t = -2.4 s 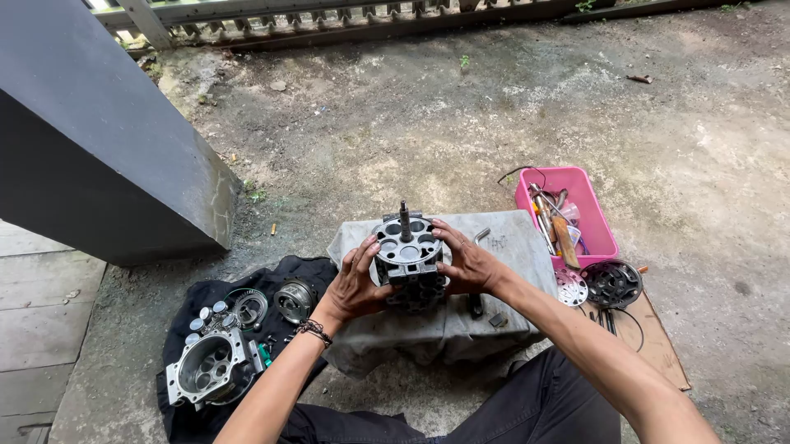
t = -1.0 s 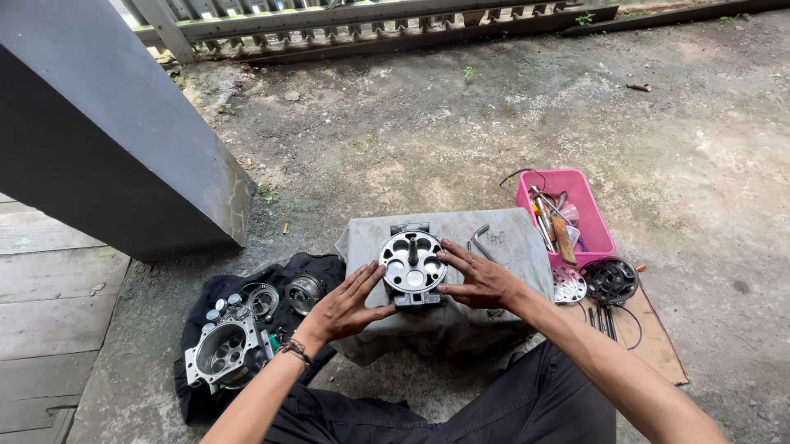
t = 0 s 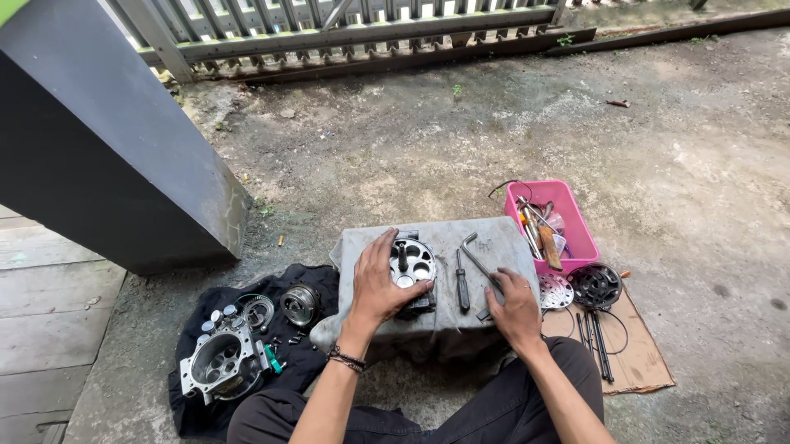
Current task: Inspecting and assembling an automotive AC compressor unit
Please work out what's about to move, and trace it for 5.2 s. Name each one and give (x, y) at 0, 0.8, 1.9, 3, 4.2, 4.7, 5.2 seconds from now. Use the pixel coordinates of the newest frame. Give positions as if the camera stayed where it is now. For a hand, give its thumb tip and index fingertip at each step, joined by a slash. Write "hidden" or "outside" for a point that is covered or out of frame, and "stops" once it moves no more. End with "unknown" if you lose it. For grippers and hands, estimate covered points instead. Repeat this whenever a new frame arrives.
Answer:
left hand: (434, 284)/(398, 228) (407, 278)/(406, 243) (377, 279)/(376, 288) (427, 263)/(381, 231) (416, 265)/(380, 242) (423, 272)/(384, 238) (417, 274)/(380, 244)

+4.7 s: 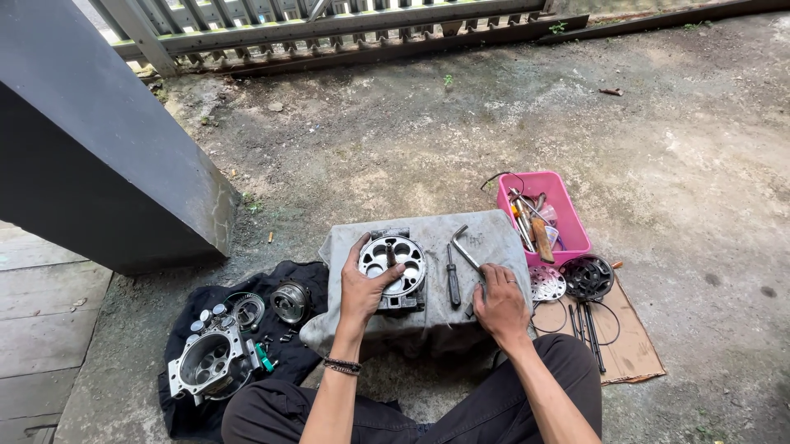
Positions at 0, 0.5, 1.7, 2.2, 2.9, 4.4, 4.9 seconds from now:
left hand: (411, 269)/(372, 234) (405, 271)/(368, 241) (377, 275)/(369, 254) (385, 279)/(367, 270) (373, 269)/(365, 261) (401, 256)/(400, 251) (396, 255)/(403, 246)
right hand: (479, 287)/(481, 269) (479, 288)/(481, 270) (477, 285)/(482, 272) (462, 308)/(467, 295) (474, 304)/(476, 301) stops

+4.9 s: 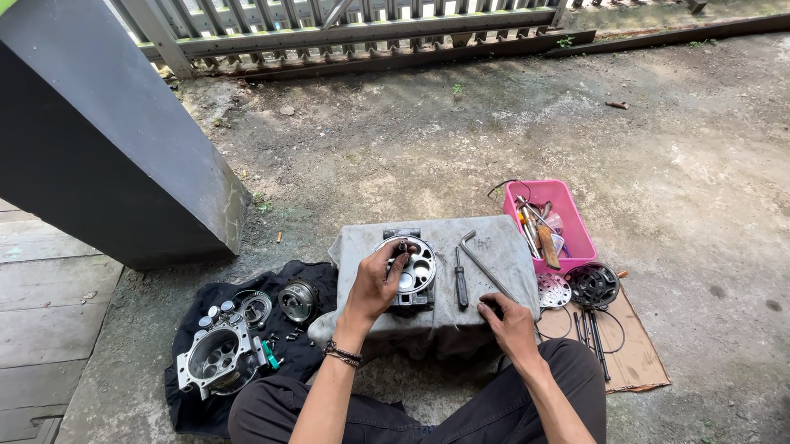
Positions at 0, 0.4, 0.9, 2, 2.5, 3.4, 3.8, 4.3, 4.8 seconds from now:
small dark piece of sandpaper: (489, 305) (472, 292) (413, 243) (410, 247) (409, 250) (466, 277) (481, 323) (499, 340) (492, 343)
right hand: (481, 307)/(482, 302) (462, 291)/(463, 283) (415, 248)/(416, 239) (406, 253)/(412, 245) (403, 256)/(411, 245) (461, 277)/(468, 274) (485, 324)/(486, 317) (502, 341)/(502, 334) (494, 344)/(494, 338)

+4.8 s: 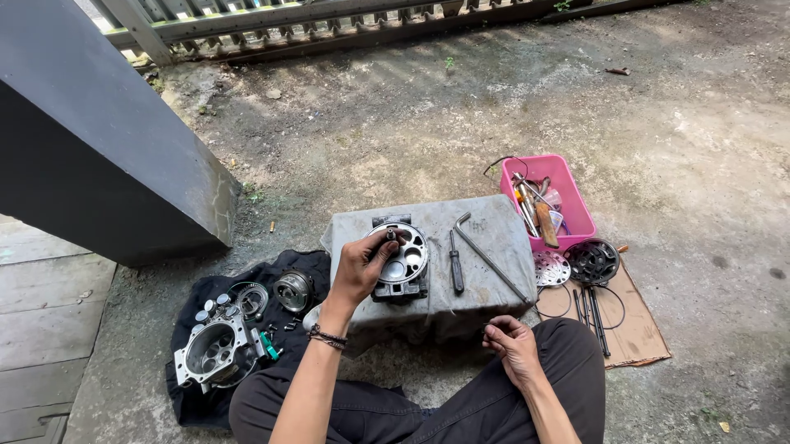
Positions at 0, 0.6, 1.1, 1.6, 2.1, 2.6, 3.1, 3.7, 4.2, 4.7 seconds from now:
compressor cylinder block with shaft: (401, 259) (398, 263) (396, 262) (391, 263) (386, 264) (391, 264) stops
small dark piece of sandpaper: (489, 327) (488, 330) (429, 271) (391, 240) stops
right hand: (491, 328)/(491, 321) (490, 331)/(490, 324) (431, 273)/(436, 265) (388, 242)/(390, 238) (386, 244)/(387, 249) (388, 245)/(390, 248) (390, 244)/(393, 244) stops

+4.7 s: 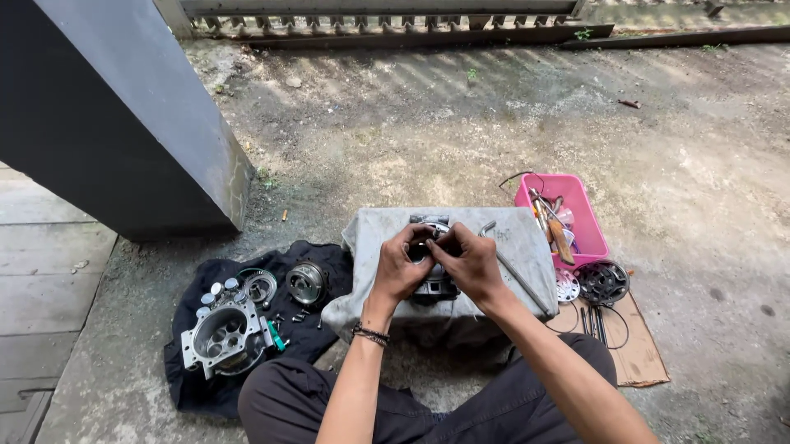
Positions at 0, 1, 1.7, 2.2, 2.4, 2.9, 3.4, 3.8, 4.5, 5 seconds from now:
small dark piece of sandpaper: (431, 242) (433, 239) (433, 240) (430, 240) (429, 241) (432, 240) (431, 241) (433, 241) (432, 241) (503, 243)
right hand: (427, 242)/(439, 247) (430, 241)/(439, 245) (430, 243)/(440, 247) (427, 244)/(437, 249) (424, 243)/(435, 249) (428, 240)/(438, 248) (427, 243)/(436, 249) (428, 242)/(438, 249) (429, 242)/(441, 248) (498, 242)/(512, 251)

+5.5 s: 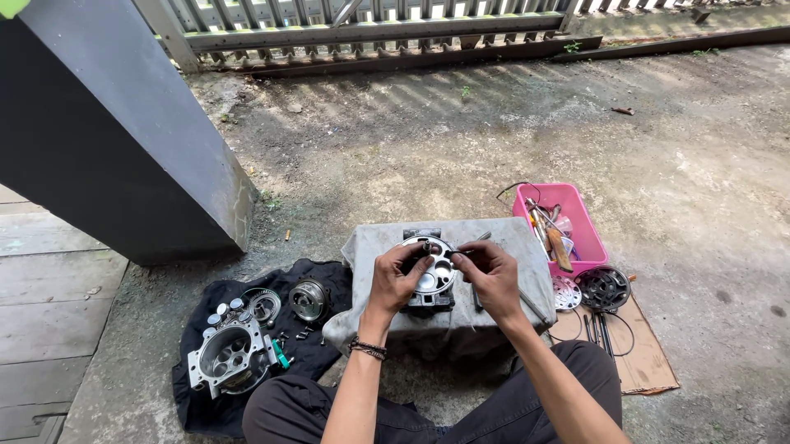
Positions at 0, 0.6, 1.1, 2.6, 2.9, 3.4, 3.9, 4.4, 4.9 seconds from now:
small dark piece of sandpaper: (453, 253) (430, 248) (428, 251) (428, 252) (426, 254) (428, 254) (423, 251) (428, 254) (417, 251)
right hand: (452, 255)/(460, 249) (428, 248)/(434, 247) (422, 253)/(430, 253) (423, 257)/(431, 253) (422, 258)/(431, 254) (423, 258)/(432, 255) (418, 253)/(431, 255) (424, 255)/(437, 260) (416, 250)/(430, 257)

